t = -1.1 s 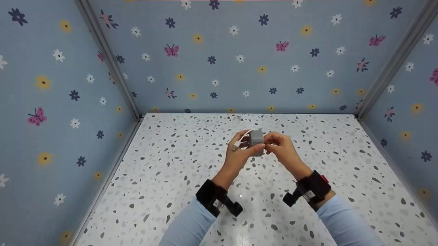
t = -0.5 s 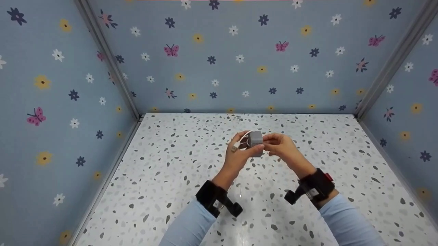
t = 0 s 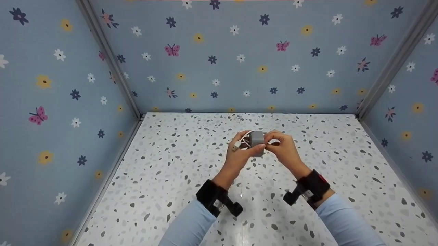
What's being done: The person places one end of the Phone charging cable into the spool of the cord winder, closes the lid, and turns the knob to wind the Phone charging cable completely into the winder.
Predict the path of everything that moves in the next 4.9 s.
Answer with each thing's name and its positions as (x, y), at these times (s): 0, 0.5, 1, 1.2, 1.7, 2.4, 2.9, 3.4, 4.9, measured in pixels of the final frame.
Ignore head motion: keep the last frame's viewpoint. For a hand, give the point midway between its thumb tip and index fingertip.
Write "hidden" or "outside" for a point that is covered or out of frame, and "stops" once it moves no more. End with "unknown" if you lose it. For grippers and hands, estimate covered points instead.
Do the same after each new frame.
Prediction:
white phone charging cable: (243, 139) (242, 138) (242, 139) (242, 139) (243, 140) (244, 137) (245, 142) (246, 143) (246, 147)

